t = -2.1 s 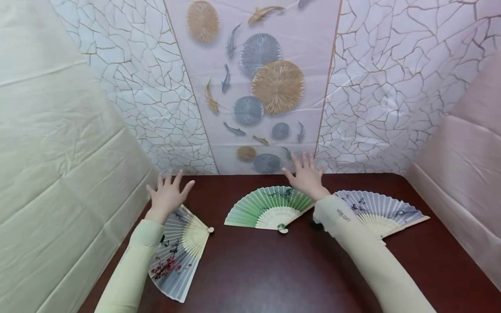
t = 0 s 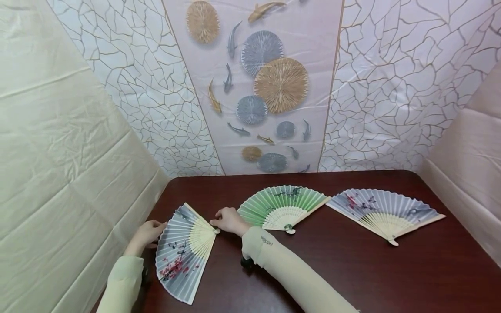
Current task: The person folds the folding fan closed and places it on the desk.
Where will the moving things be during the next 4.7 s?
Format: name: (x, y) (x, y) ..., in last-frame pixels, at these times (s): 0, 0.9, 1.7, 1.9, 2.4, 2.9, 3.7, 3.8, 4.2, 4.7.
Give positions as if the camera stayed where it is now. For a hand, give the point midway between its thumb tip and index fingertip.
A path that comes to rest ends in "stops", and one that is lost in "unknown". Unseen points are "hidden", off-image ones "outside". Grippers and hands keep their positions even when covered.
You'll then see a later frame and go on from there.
pale gray folding fan with red blossoms: (186, 250) (186, 246) (196, 209) (198, 200) (206, 176) (225, 152) (253, 127) (255, 127) (263, 126) (270, 129)
left hand: (170, 224) (171, 227) (181, 215) (183, 210) (186, 196) (196, 182) (212, 167) (216, 167) (241, 163) (247, 163)
right hand: (219, 218) (220, 224) (228, 202) (231, 196) (238, 183) (255, 169) (280, 157) (282, 157) (287, 159) (293, 163)

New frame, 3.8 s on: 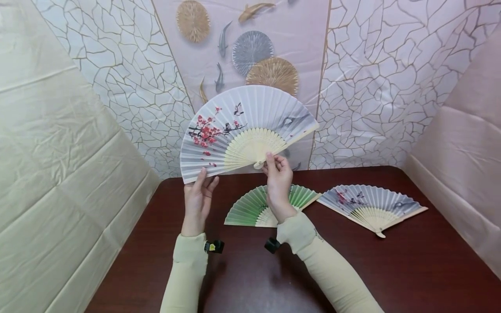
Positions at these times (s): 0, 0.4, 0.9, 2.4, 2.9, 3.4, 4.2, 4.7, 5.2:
pale gray folding fan with red blossoms: (247, 125) (255, 124) (261, 127) (264, 142) (263, 143) (264, 146) (266, 150) stops
left hand: (209, 165) (233, 161) (239, 161) (243, 169) stops
right hand: (274, 155) (279, 157) (284, 160) (293, 171) (293, 171) (293, 173) (292, 173) stops

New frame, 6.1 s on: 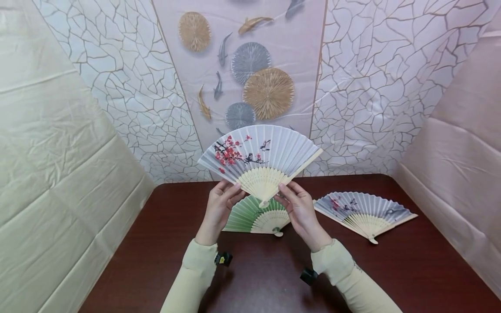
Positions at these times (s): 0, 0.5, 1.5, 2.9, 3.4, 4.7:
pale gray folding fan with red blossoms: (261, 163) (262, 164) (263, 166) (262, 170) (261, 172) (258, 179)
left hand: (244, 179) (246, 179) (249, 181) (254, 184) (255, 186) (256, 190)
right hand: (285, 183) (287, 184) (287, 184) (284, 189) (282, 191) (276, 196)

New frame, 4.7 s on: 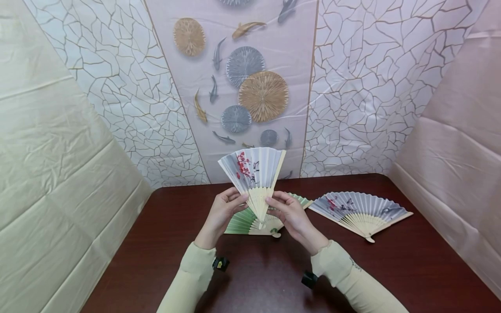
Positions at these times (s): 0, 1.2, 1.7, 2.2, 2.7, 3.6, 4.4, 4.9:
pale gray folding fan with red blossoms: (254, 180) (255, 185) (256, 187) (257, 189) (256, 191) stops
right hand: (272, 197) (270, 200) (267, 201) stops

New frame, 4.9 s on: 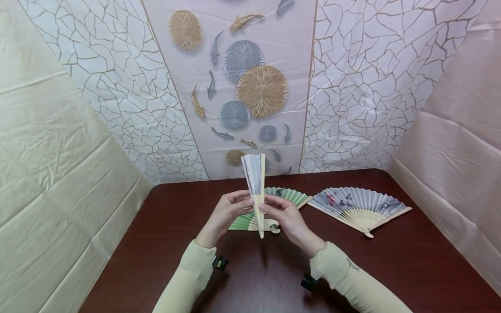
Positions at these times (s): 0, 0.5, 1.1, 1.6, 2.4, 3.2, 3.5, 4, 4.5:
pale gray folding fan with red blossoms: (257, 190) (256, 192) (256, 192) (256, 193) (256, 195) (252, 202) (248, 205) (239, 202) (214, 198)
left hand: (259, 195) (260, 196) (260, 197) (260, 198) (260, 200) (255, 196) (249, 188) (237, 179) (212, 174)
right hand: (265, 199) (267, 198) (266, 199) (266, 200) (266, 203) (261, 214) (258, 216) (250, 224) (228, 225)

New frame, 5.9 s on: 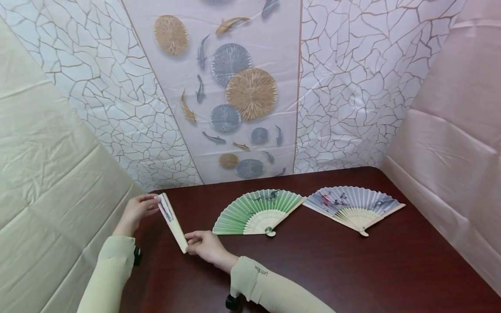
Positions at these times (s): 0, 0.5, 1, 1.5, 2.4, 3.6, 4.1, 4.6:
pale gray folding fan with red blossoms: (172, 223) (175, 236) (178, 245) stops
left hand: (166, 196) (170, 213) (174, 224) (173, 225) (168, 212) (205, 193) (219, 199) (226, 207)
right hand: (190, 242) (190, 255) (192, 262) (192, 264) (200, 245) (268, 196) (296, 192) (308, 200)

